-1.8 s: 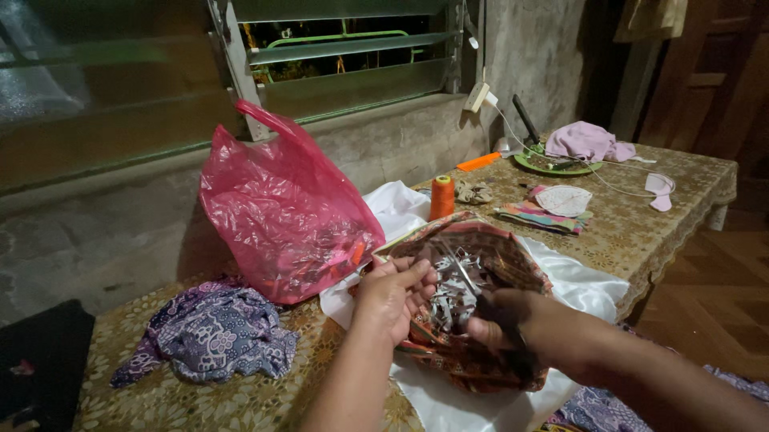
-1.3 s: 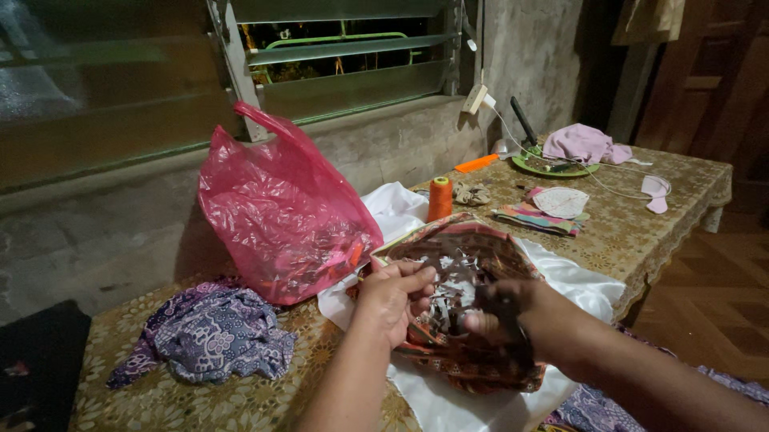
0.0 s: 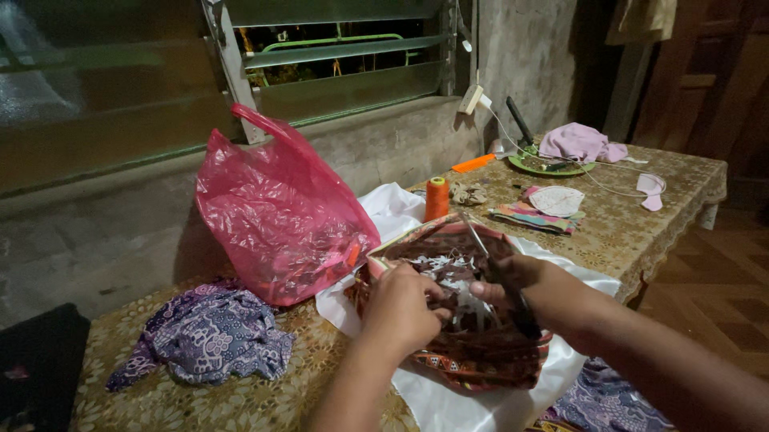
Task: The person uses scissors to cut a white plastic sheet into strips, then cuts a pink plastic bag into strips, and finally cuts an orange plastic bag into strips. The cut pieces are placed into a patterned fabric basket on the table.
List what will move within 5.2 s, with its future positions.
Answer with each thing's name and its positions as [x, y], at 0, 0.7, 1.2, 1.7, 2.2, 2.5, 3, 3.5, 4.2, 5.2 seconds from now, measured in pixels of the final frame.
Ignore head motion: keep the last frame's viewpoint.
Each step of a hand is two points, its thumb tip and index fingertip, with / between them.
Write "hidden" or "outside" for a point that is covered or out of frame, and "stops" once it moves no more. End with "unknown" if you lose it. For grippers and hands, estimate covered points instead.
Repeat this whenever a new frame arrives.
black-handled scissors: [505, 283] [499, 325] [504, 324] [495, 328] [534, 288] [533, 249] [510, 269] [522, 274] [522, 251] [531, 251]
pink plastic bag: [282, 218] [282, 218] [282, 218] [282, 218] [282, 218] [282, 218] [282, 218] [282, 218] [282, 218] [298, 221]
left hand: [443, 317]/[440, 297] [427, 276]/[428, 280] [429, 277]/[436, 284] [431, 279]/[434, 289] [437, 292]/[424, 292] [485, 286]/[490, 280] [461, 305]/[464, 298] [447, 273]/[437, 259] [469, 305]/[475, 274] [274, 199]/[267, 141]
right hand: [474, 288]/[476, 288] [473, 348]/[481, 339] [470, 336]/[479, 326] [469, 355]/[479, 339] [492, 291]/[502, 295] [508, 255]/[516, 274] [489, 286]/[491, 267] [506, 303]/[509, 270] [499, 272]/[506, 254] [542, 266]/[528, 256]

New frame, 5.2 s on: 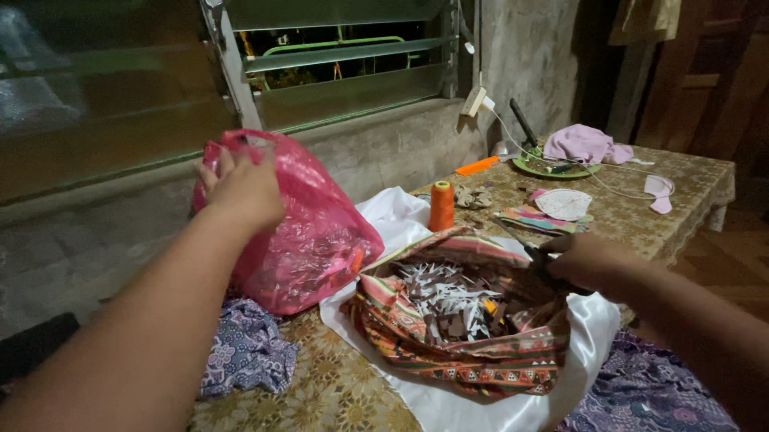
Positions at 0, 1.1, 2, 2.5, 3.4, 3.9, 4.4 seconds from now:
black-handled scissors: [538, 257] [538, 273] [543, 276] stops
pink plastic bag: [300, 228] [298, 234] [338, 231] [343, 276] [339, 275] [333, 274] [331, 256]
left hand: [276, 206]/[268, 147] [258, 222]/[255, 199] [300, 270]/[310, 261] [270, 349]/[280, 340] [298, 276]/[293, 249] [306, 225]/[304, 221] [293, 223]/[298, 212]
right hand: [550, 272]/[536, 262] [549, 267]/[533, 262] [390, 199]/[368, 188] [376, 305]/[366, 237] [396, 349]/[390, 349] [374, 273]/[377, 262] [381, 243]/[391, 208]

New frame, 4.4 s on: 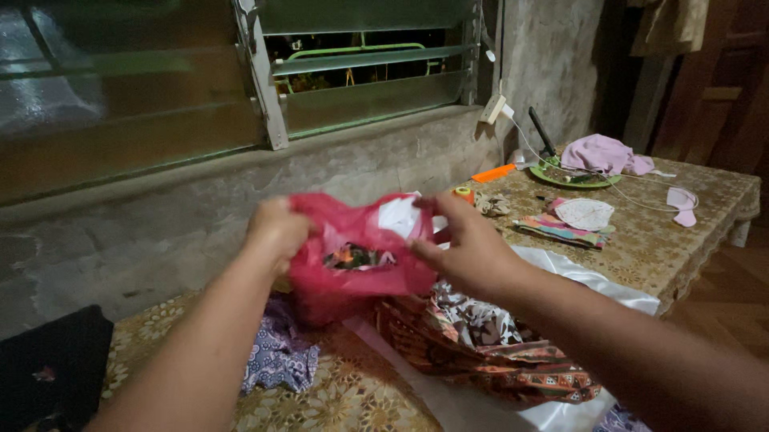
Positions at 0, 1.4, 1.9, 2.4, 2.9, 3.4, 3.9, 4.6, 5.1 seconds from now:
pink plastic bag: [358, 258] [474, 278] [469, 299] [469, 297] [482, 275] [535, 280] [517, 307] [533, 298] [435, 295]
patterned fabric basket: [487, 342] [487, 342] [487, 342] [487, 342] [489, 338] [490, 330] [502, 336] [482, 328] [460, 289]
left hand: [320, 224]/[324, 213] [448, 265]/[452, 248] [427, 296]/[430, 283] [431, 252]/[419, 224] [428, 299]/[440, 277] [443, 244]/[453, 240] [474, 272]/[492, 190] [520, 335]/[521, 279] [477, 318]/[466, 295]
right hand: [412, 247]/[421, 212] [483, 295]/[462, 277] [508, 271]/[526, 233] [453, 277]/[451, 252] [479, 234]/[490, 229] [463, 306]/[443, 250] [477, 226]/[474, 211] [547, 279]/[530, 278] [530, 192]/[528, 176]

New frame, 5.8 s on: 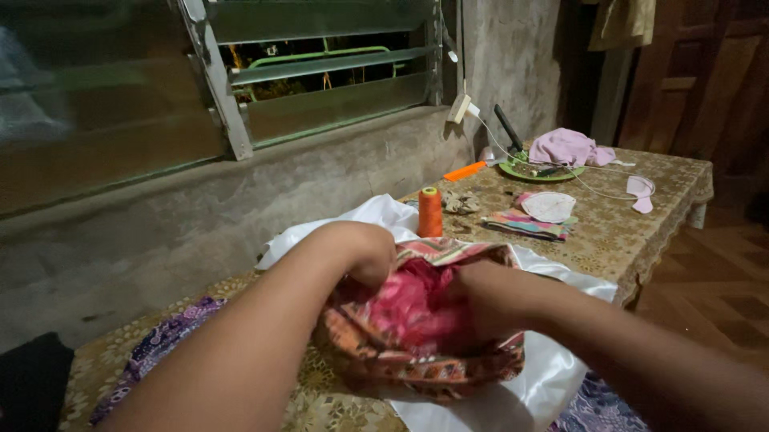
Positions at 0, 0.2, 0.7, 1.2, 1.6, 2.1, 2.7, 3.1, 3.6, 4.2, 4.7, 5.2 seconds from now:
pink plastic bag: [418, 306] [417, 248] [429, 259] [445, 241] [436, 256] [402, 220] [428, 257] [434, 254] [440, 247] [396, 245] [388, 242] [408, 203]
left hand: [367, 291]/[368, 285] [379, 213]/[380, 212] [408, 203]/[416, 195] [406, 306]/[385, 289] [395, 260]/[380, 249] [324, 184]/[317, 173] [394, 268]/[421, 224] [405, 270]/[424, 232] [418, 277]/[435, 232] [377, 214]/[375, 204] [358, 290]/[364, 283] [341, 242]/[355, 223]
right hand: [458, 337]/[440, 310] [478, 274]/[466, 255] [438, 247]/[437, 209] [486, 195]/[474, 212] [470, 227]/[467, 222] [467, 181]/[477, 175] [457, 217]/[458, 193] [472, 322]/[468, 316] [464, 242]/[465, 222] [445, 240]/[421, 212] [424, 198]/[428, 185] [434, 142]/[422, 151]

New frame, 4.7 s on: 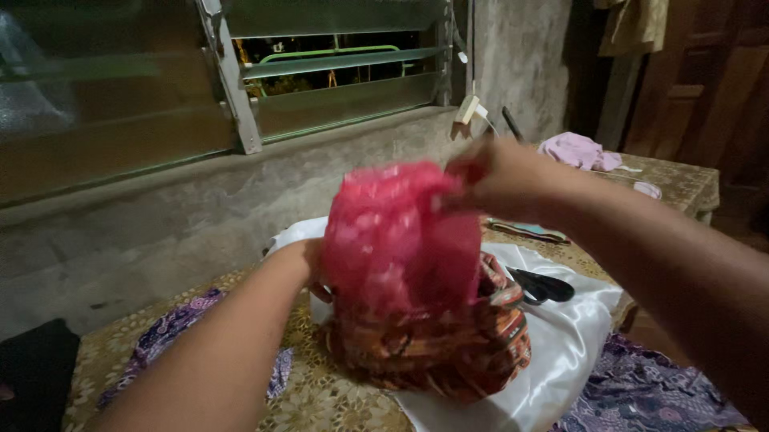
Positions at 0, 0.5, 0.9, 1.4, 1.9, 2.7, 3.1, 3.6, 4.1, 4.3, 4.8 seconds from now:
pink plastic bag: [399, 240] [419, 201] [426, 191] [420, 198] [418, 196] [439, 211] [452, 184] [427, 183] [442, 135] [455, 115] [472, 129]
left hand: [365, 287]/[370, 280] [350, 240]/[364, 221] [371, 209]/[391, 126] [359, 210]/[372, 201] [372, 190]/[390, 175] [404, 286]/[402, 224] [414, 249]/[414, 189] [363, 233]/[356, 229] [378, 197]/[374, 194] [379, 197]/[381, 181] [407, 204]/[411, 174]
right hand: [436, 198]/[440, 185] [448, 142]/[436, 151] [470, 98]/[459, 95] [475, 154]/[454, 156] [411, 257]/[405, 236] [446, 254]/[437, 252] [440, 207]/[432, 206] [465, 214]/[467, 205] [468, 177]/[467, 161] [472, 167]/[474, 150] [443, 196]/[431, 183]

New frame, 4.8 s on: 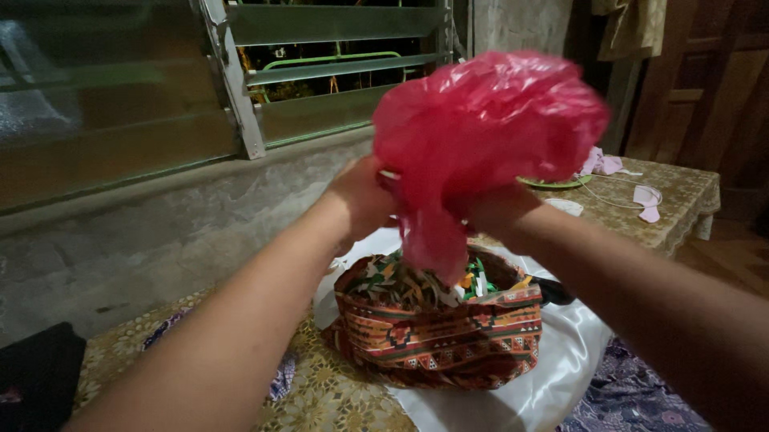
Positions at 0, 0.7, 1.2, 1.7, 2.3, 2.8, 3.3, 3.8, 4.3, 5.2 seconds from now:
pink plastic bag: [475, 138] [515, 117] [512, 109] [469, 111] [190, 221] [215, 249] [171, 246] stops
patterned fabric basket: [436, 318] [436, 318] [436, 318] [436, 318] [439, 313] [437, 315] [439, 314] [427, 284] [422, 314] [437, 303]
left hand: [410, 208]/[414, 179] [398, 222]/[406, 219] [379, 200]/[381, 210] [416, 162]/[422, 148] [204, 275]/[188, 270] [216, 296]/[206, 297] [346, 260]/[335, 254] [328, 238]/[344, 221] [339, 284]/[349, 247] [336, 271]/[343, 209]
right hand: [445, 201]/[433, 188] [471, 177]/[455, 178] [510, 173]/[507, 181] [408, 227]/[403, 230] [487, 267]/[473, 262] [498, 276]/[482, 270] [494, 308]/[462, 263] [501, 267]/[457, 204] [513, 262]/[484, 201] [495, 239]/[491, 228]

